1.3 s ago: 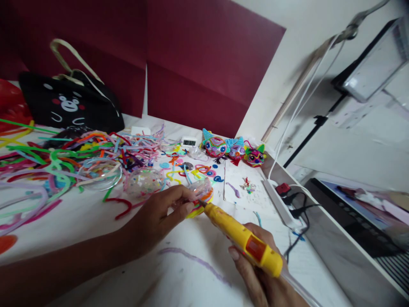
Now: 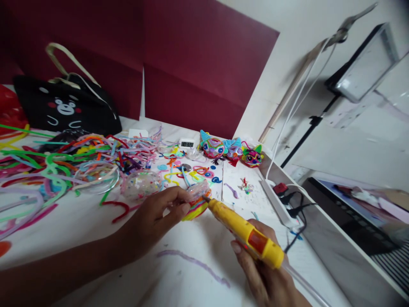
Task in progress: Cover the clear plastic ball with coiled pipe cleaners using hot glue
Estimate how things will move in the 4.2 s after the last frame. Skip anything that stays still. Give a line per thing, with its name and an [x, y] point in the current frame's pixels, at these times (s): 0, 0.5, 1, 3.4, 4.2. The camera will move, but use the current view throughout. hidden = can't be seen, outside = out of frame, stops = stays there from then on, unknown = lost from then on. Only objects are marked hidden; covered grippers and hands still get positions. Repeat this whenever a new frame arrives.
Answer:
yellow hot glue gun: [245, 233] [249, 226] [248, 229] hidden [252, 226]

